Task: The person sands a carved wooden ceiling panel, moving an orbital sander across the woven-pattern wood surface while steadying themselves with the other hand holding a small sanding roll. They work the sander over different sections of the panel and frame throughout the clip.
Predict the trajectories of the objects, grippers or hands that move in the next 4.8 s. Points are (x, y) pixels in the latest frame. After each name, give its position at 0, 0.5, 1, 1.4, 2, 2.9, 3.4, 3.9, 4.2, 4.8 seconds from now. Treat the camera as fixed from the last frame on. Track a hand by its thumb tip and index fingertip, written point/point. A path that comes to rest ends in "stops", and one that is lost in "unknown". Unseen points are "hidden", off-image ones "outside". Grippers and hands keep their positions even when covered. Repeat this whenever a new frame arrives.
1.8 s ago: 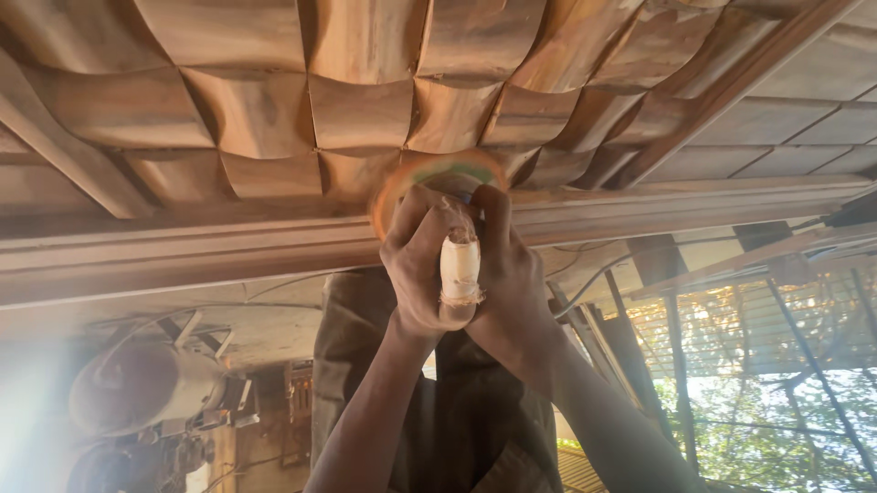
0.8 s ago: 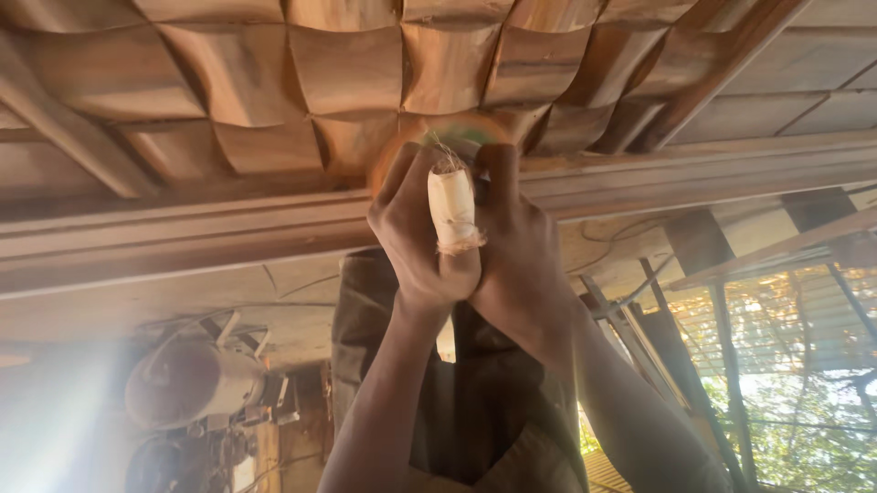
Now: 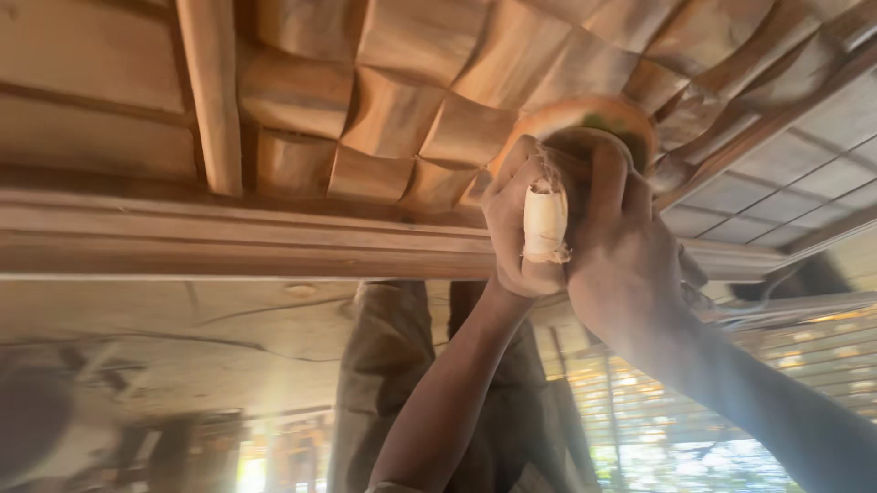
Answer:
orbital sander with orange and green pad: (578, 153) (571, 169) (567, 176) (574, 165) (585, 156) (546, 196) (511, 202) (519, 181) (512, 194) (529, 179)
left hand: (571, 215)/(562, 201) (567, 223)/(558, 213) (601, 226)/(557, 186) (597, 201)/(568, 192) (584, 200)/(565, 196) (552, 209)/(530, 206) (582, 268)/(552, 227) (598, 226)/(552, 220) (593, 243)/(539, 227) (610, 232)/(585, 176)
right hand: (577, 229)/(574, 159) (590, 247)/(572, 178) (589, 258)/(567, 194) (590, 251)/(567, 190) (589, 232)/(568, 180) (532, 237)/(514, 204) (478, 254)/(497, 214) (471, 223)/(503, 179) (455, 248)/(487, 194) (464, 241)/(504, 183)

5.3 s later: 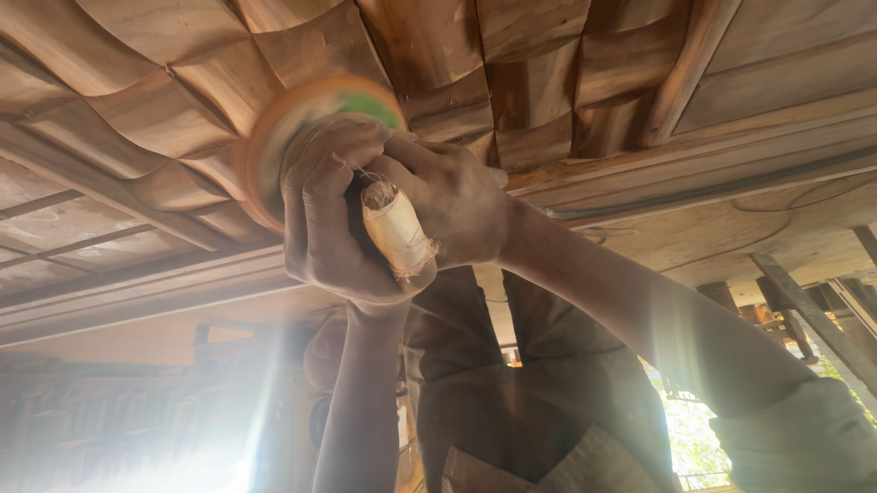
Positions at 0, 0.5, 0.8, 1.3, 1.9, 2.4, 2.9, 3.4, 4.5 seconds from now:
orbital sander with orange and green pad: (337, 156) (303, 197) (293, 188) (294, 172) (335, 156) (362, 123) (370, 95) (324, 116) (403, 66)
left hand: (387, 193)/(367, 148) (324, 207)/(303, 189) (315, 204)/(288, 201) (221, 170)/(243, 151) (378, 227)/(351, 160) (309, 171)/(355, 86) (290, 107)/(346, 102) (277, 131)/(326, 130) (423, 69)/(436, 62)
right hand: (370, 231)/(355, 163) (291, 261)/(260, 225) (282, 221)/(261, 209) (312, 223)/(278, 199) (363, 224)/(348, 170) (380, 193)/(358, 109) (357, 195)/(287, 113) (309, 147)/(249, 85) (375, 133)/(411, 48)

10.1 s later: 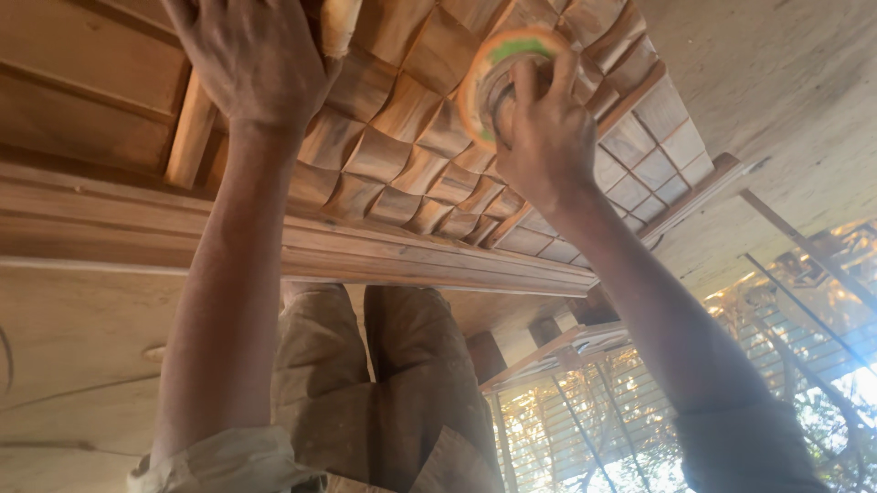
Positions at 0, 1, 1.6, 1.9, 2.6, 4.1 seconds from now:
orbital sander with orange and green pad: (515, 93) (505, 123) (432, 93) (441, 96) (448, 89) (408, 148)
right hand: (512, 131)/(531, 71) (491, 141)/(523, 111) (361, 122)/(393, 75) (342, 109)/(397, 64) (365, 130)/(401, 96) (328, 184)/(367, 128)

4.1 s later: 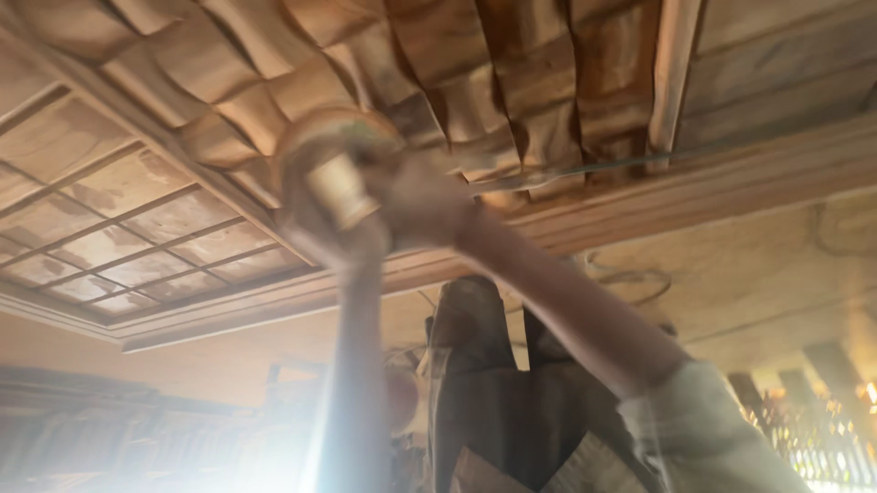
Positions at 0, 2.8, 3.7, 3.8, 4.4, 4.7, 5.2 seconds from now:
orbital sander with orange and green pad: (345, 164) (469, 55) outside outside outside outside (343, 89)
left hand: (367, 152)/(353, 129) (484, 64)/outside outside outside outside outside (323, 105)/(332, 82)
right hand: (341, 225)/(321, 166) (501, 95)/(481, 60) (319, 62)/outside (290, 70)/outside (361, 87)/outside (371, 87)/outside (354, 180)/(335, 97)

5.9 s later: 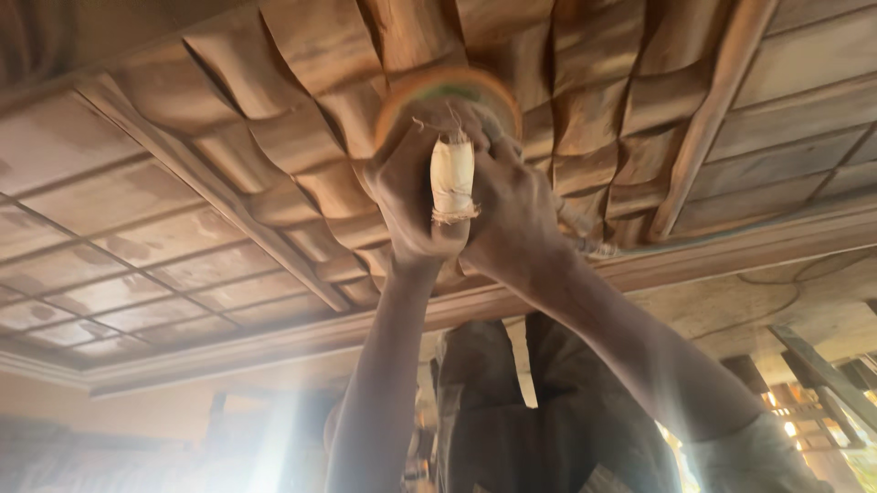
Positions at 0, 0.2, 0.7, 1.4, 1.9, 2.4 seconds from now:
orbital sander with orange and green pad: (449, 129) (456, 159) (452, 9) (447, 61) (492, 15) outside
left hand: (478, 178)/(460, 147) (472, 195)/(470, 163) (266, 59)/(186, 2) (281, 119)/(181, 100) (293, 114)/(174, 99) (279, 121)/(154, 94)
right hand: (439, 203)/(444, 148) (435, 218)/(444, 156) outside (440, 77)/(437, 47) (488, 38)/(482, 33) outside

